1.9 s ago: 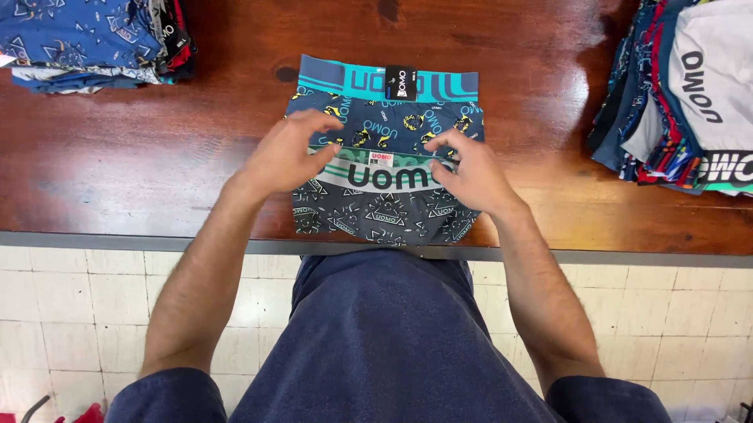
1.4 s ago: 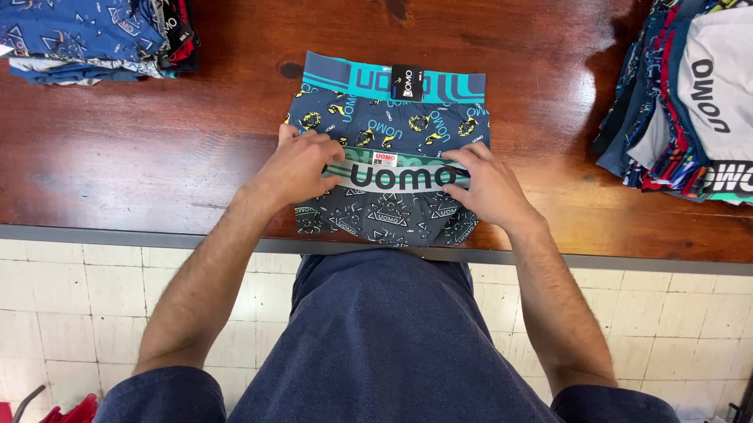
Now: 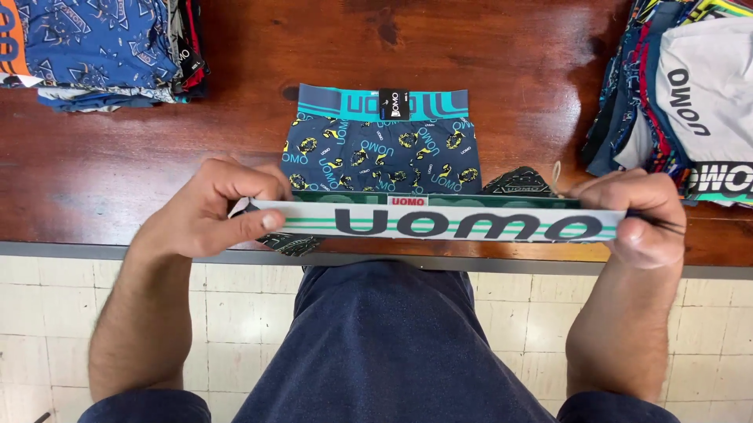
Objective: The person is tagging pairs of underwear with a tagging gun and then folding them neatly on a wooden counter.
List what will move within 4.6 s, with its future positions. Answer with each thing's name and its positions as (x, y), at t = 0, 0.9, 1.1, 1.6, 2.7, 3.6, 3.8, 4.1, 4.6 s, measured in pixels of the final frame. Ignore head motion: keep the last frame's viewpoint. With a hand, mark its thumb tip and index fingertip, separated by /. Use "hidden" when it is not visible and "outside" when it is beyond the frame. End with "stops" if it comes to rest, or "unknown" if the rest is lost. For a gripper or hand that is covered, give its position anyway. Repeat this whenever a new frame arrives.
dark gray patterned boxer briefs with white waistband: (429, 221) (397, 140) (397, 138) (393, 138) (389, 130) (389, 122) (391, 123) (399, 126) (402, 128)
small blue thread snips: (556, 171) (561, 135) (566, 142) stops
left hand: (281, 221)/(258, 236) (334, 201)/(336, 183) (344, 202)/(351, 189) (339, 198)/(342, 197) (370, 196)/(362, 198) (368, 178)/(357, 172) (349, 163)/(343, 165) (386, 178)/(374, 162) (394, 187)/(370, 190)
right hand: (627, 230)/(621, 235) (536, 150)/(566, 134) (447, 193)/(452, 200) (445, 193)/(448, 198) (430, 180)/(432, 191) (446, 168)/(439, 187) (471, 159)/(466, 178) (413, 170)/(433, 159) (435, 170)/(440, 177)

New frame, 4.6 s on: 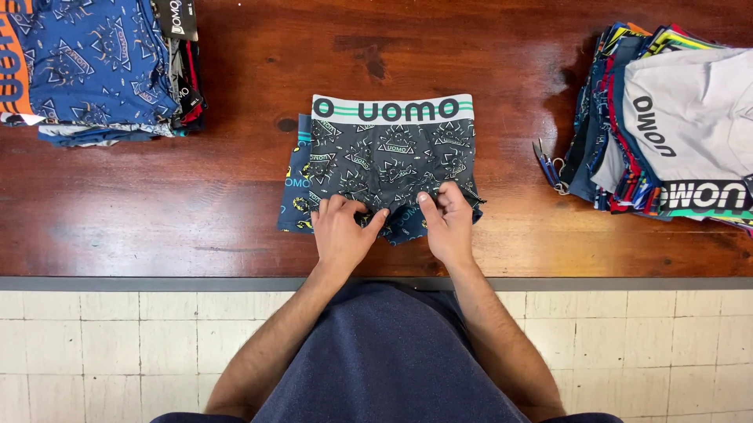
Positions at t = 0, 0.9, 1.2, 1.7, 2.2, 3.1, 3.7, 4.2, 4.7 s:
dark gray patterned boxer briefs with white waistband: (393, 156) (381, 214) (378, 218) (393, 219) (393, 215) (381, 225) (381, 222) (384, 224) (389, 218)
left hand: (387, 213)/(364, 216) (322, 208)/(321, 205) (329, 218)/(318, 179) (358, 260)/(343, 187) (345, 256)/(347, 178) (350, 268)/(332, 184) (338, 268)/(317, 183) (335, 269)/(301, 180) (328, 260)/(301, 185)
right hand: (425, 195)/(430, 201) (427, 229)/(460, 191) (415, 248)/(426, 198) (434, 268)/(461, 179) (438, 272)/(469, 184) (437, 274)/(431, 217) (435, 275)/(466, 184) (444, 279)/(480, 186) (450, 267)/(493, 177)

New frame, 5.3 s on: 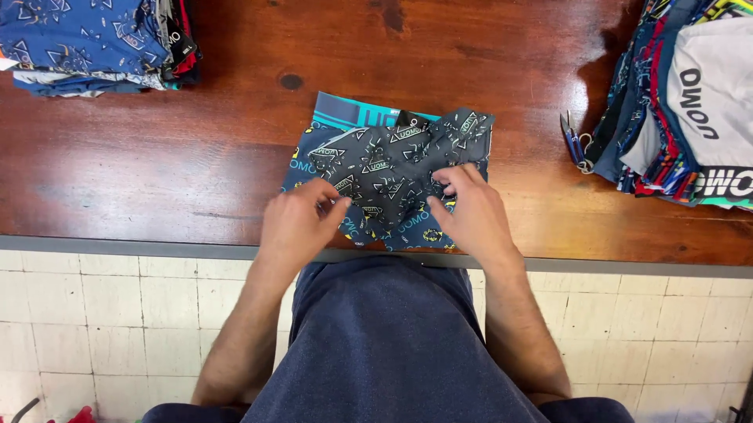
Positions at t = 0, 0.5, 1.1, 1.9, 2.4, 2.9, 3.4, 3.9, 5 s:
dark gray patterned boxer briefs with white waistband: (397, 168) (400, 161) (408, 161) (404, 181) (400, 164) (392, 174) (382, 220) (367, 209) (423, 233)
left hand: (344, 206)/(335, 201) (386, 214)/(384, 205) (353, 198)/(359, 194) (328, 182)/(328, 181) (398, 174)/(384, 159) (344, 155)/(346, 148) (345, 255)/(339, 253) (346, 157)/(324, 134) (337, 229)/(325, 219)
right hand: (433, 204)/(434, 179) (425, 192)/(431, 177) (411, 178)/(422, 170) (465, 198)/(477, 157) (457, 196)/(456, 191) (486, 184)/(469, 185) (452, 253)/(443, 251) (415, 232)/(430, 199) (513, 255)/(502, 256)

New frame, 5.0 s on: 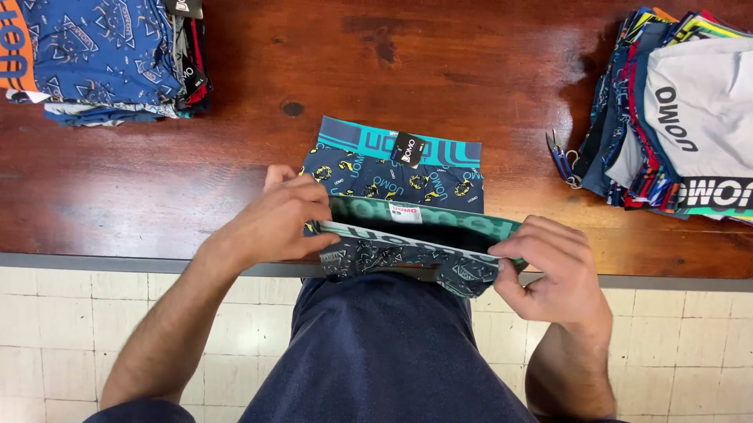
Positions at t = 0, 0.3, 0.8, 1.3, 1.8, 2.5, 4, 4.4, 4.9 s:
dark gray patterned boxer briefs with white waistband: (412, 241) (406, 229) (411, 222) (415, 199) (406, 180) (407, 175) (404, 173) (405, 171) (408, 153)
left hand: (331, 240)/(321, 231) (326, 219)/(321, 211) (283, 200)/(285, 200) (308, 137)/(311, 116) (316, 235)/(329, 210) (302, 210)/(290, 205) (398, 256)/(376, 238) (386, 217)/(379, 213) (384, 169)/(360, 135)
right hand: (497, 258)/(486, 259) (523, 238)/(521, 232) (532, 244)/(561, 251) (545, 152)/(569, 139) (467, 243)/(471, 206) (512, 226)/(510, 224) (468, 212)/(481, 201) (423, 229)/(437, 214) (438, 199)/(456, 164)

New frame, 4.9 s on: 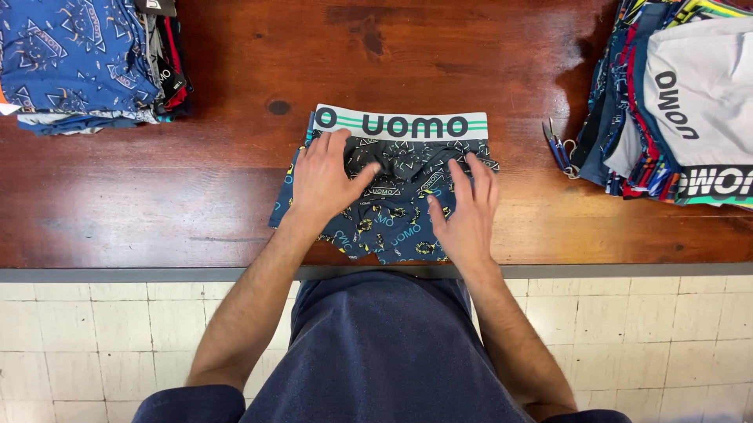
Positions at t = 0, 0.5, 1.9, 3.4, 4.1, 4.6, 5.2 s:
dark gray patterned boxer briefs with white waistband: (400, 153) (397, 177) (460, 318) (420, 235) (405, 213) (402, 220) (365, 194)
left hand: (376, 170)/(349, 135) (349, 270)/(356, 264) (300, 333)/(286, 337) (412, 234)/(425, 195) (345, 231)/(358, 223) (326, 242)/(329, 224) (314, 154)/(315, 164)
right hand: (433, 198)/(450, 163) (519, 220)/(504, 221) (715, 377)/(696, 352) (429, 235)/(454, 188) (466, 185)/(458, 184) (501, 188)/(507, 167) (424, 164)/(439, 141)

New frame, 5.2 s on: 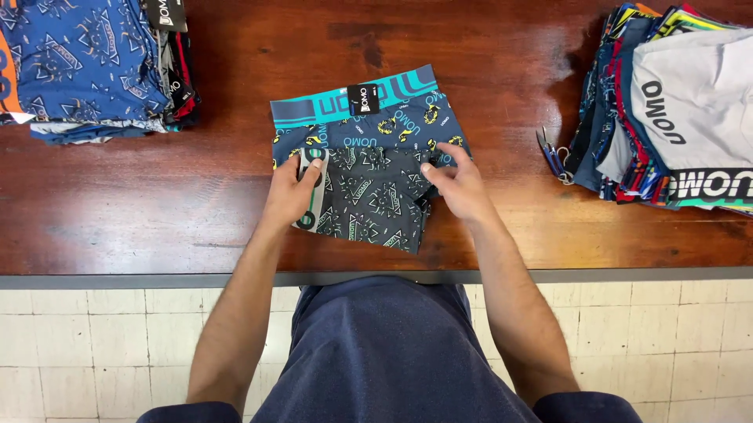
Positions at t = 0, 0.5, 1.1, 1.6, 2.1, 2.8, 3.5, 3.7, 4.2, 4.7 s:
dark gray patterned boxer briefs with white waistband: (367, 197) (370, 191) (351, 230) (300, 212) (197, 150) (122, 52) (89, 49) stops
blue patterned boxer briefs with turquoise waistband: (367, 127) (367, 127) (367, 127) (367, 127) (367, 127) (367, 127) (363, 144) (403, 157) (413, 174) (410, 150)
left hand: (317, 157)/(318, 168) (313, 157)/(314, 167) (324, 216)/(321, 181) (244, 217)/(236, 210) (38, 150)/(14, 138) (27, 35)/outside (294, 183)/(286, 153) (359, 218)/(360, 177) (356, 237)/(368, 227) (380, 220)/(395, 212)
right hand: (425, 167)/(438, 146) (419, 158)/(437, 133) (330, 210)/(311, 178) (262, 219)/(246, 194) (161, 101)/(174, 94) (91, 106)/(52, 33) (385, 148)/(405, 113) (432, 184)/(455, 155) (455, 230)/(464, 210) (455, 204)/(460, 198)

